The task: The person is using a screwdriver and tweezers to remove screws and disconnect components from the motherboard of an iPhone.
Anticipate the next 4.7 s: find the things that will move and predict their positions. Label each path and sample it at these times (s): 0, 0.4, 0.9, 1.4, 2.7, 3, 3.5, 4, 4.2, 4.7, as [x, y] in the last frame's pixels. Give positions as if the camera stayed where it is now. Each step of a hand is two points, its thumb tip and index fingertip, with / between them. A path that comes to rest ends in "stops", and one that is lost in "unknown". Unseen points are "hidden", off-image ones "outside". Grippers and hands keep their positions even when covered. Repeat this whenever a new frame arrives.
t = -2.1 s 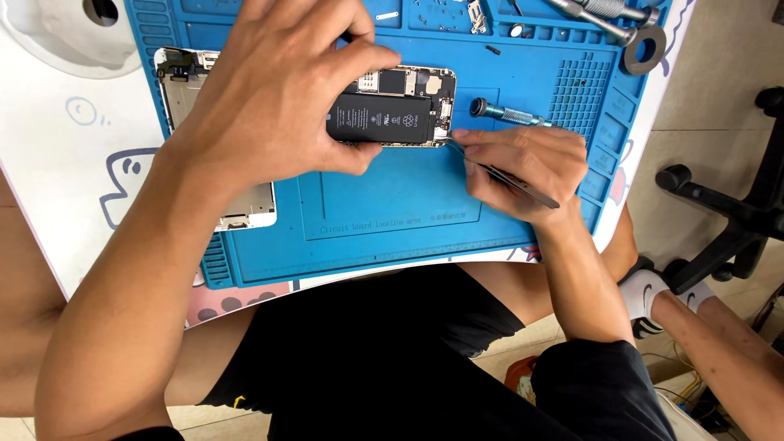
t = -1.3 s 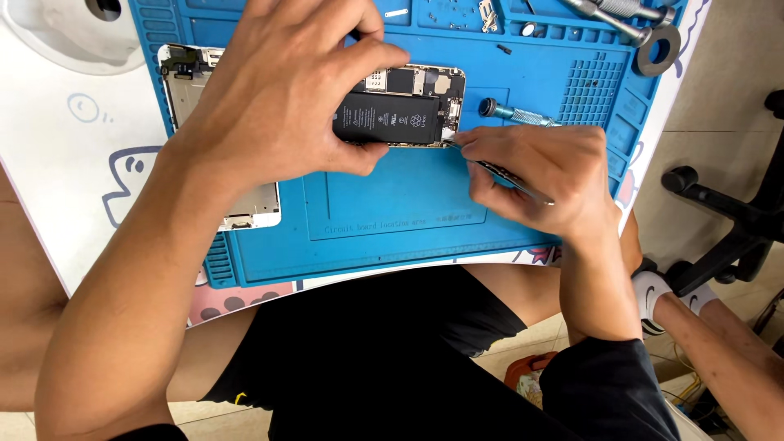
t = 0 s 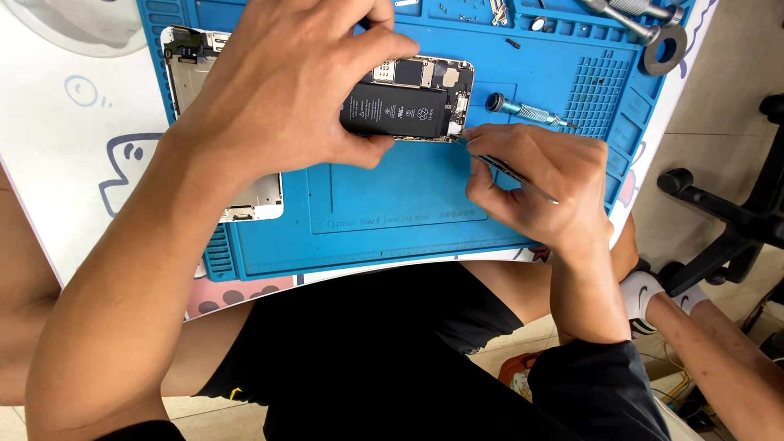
curved metal tweezers: [510, 172] [503, 160] [477, 174] [500, 172] [521, 177] [520, 179] [522, 177] [515, 190] [498, 209] [491, 210]
right hand: [482, 148]/[475, 149] [480, 147]/[470, 142] [472, 143]/[468, 151] [482, 145]/[470, 147] [482, 158]/[481, 155] [481, 159]/[480, 156] [482, 152]/[482, 158] [482, 157]/[478, 161] [474, 187]/[472, 166] [467, 167]/[470, 166]

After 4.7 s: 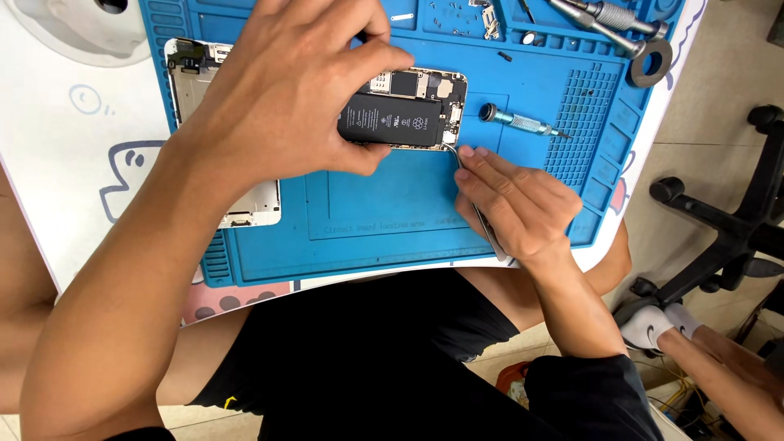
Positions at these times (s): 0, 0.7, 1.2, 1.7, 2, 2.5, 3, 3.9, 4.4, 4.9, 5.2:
curved metal tweezers: [483, 217] [497, 192] [505, 192] [555, 60] [529, 55] [615, 93] [583, 130] [585, 122] stops
blue precision screwdriver: [523, 123] [523, 123] [523, 123] [523, 123] [523, 123] [523, 123] [523, 123] [553, 122] [503, 151] stops
right hand: [459, 175]/[462, 174] [466, 167]/[467, 168] [468, 164]/[469, 170] [509, 40]/[503, 26] [487, 37]/[482, 33] [557, 60]/[570, 42] [556, 148]/[578, 123] [562, 121]/[630, 87] [505, 164]/[554, 161] [494, 161]/[544, 159] [497, 158]/[547, 155]

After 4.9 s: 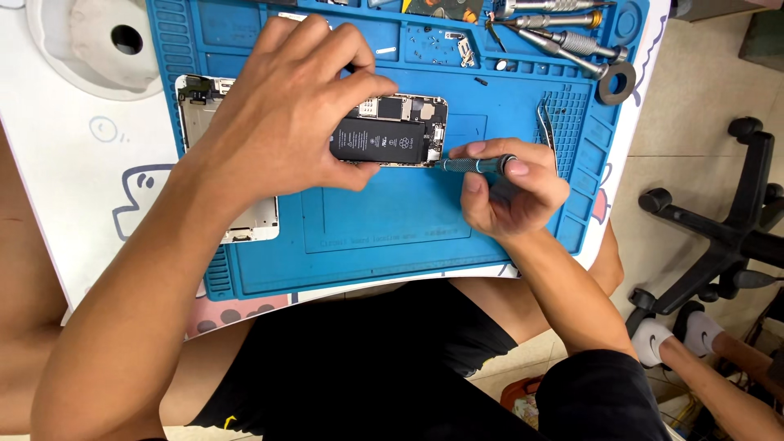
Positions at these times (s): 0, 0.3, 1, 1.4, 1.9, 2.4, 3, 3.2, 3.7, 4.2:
blue precision screwdriver: [474, 164] [476, 163] [457, 169] [470, 171] [465, 162] [463, 171] [469, 165] [455, 165] [446, 174] [457, 170]
right hand: [473, 174]/[515, 170] [476, 171]/[517, 166] [438, 176]/[482, 175] [440, 179]/[510, 180] [452, 170]/[508, 163] [449, 175]/[506, 168] [442, 177]/[513, 167] [450, 172]/[484, 165] [454, 178]/[474, 174] [471, 169]/[491, 152]

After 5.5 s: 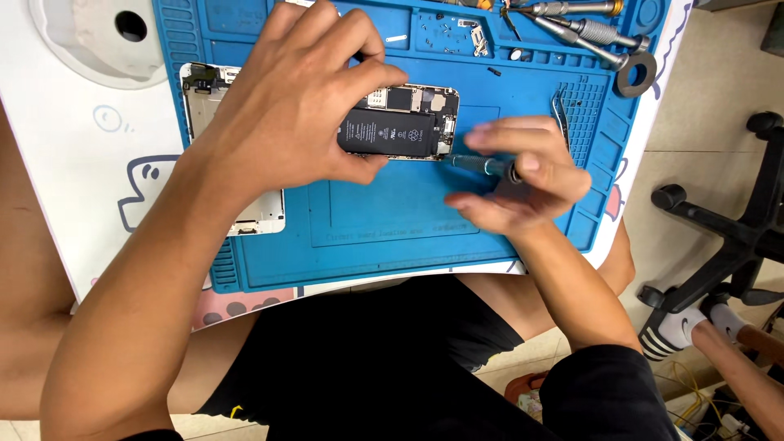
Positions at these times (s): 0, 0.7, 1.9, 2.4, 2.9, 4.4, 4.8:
opened iPhone body with battery: [382, 123] [381, 122] [383, 123] [383, 125] [379, 139] [375, 148] [374, 147]
curved metal tweezers: [562, 123] [562, 123] [572, 148] [617, 148] [514, 193] [519, 142] [469, 200]
blue precision screwdriver: [483, 165] [475, 154] [518, 153] stops
left hand: [389, 164]/[395, 71] [387, 164]/[395, 72] [391, 166]/[396, 75] [394, 174]/[401, 78] [385, 177]/[402, 94] [379, 185]/[412, 116] [375, 176]/[406, 125]
right hand: [460, 198]/[525, 162] [462, 166]/[510, 143] [552, 136]/[561, 104] [611, 153]/[637, 143] [506, 212]/[490, 196] [482, 150]/[476, 141] [434, 199]/[427, 197]

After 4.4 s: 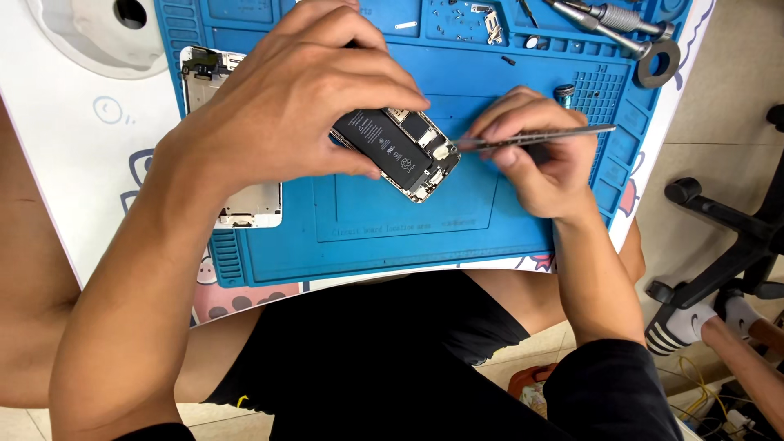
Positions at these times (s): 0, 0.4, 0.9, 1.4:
curved metal tweezers: [539, 137] [485, 199] [480, 200] [474, 209]
left hand: [389, 180]/[424, 109] [384, 171]/[418, 117] [384, 167]/[414, 121] [384, 169]/[411, 125]
right hand: [497, 145]/[491, 134] [445, 195]/[439, 193] [440, 190]/[435, 192] [435, 196]/[428, 196]

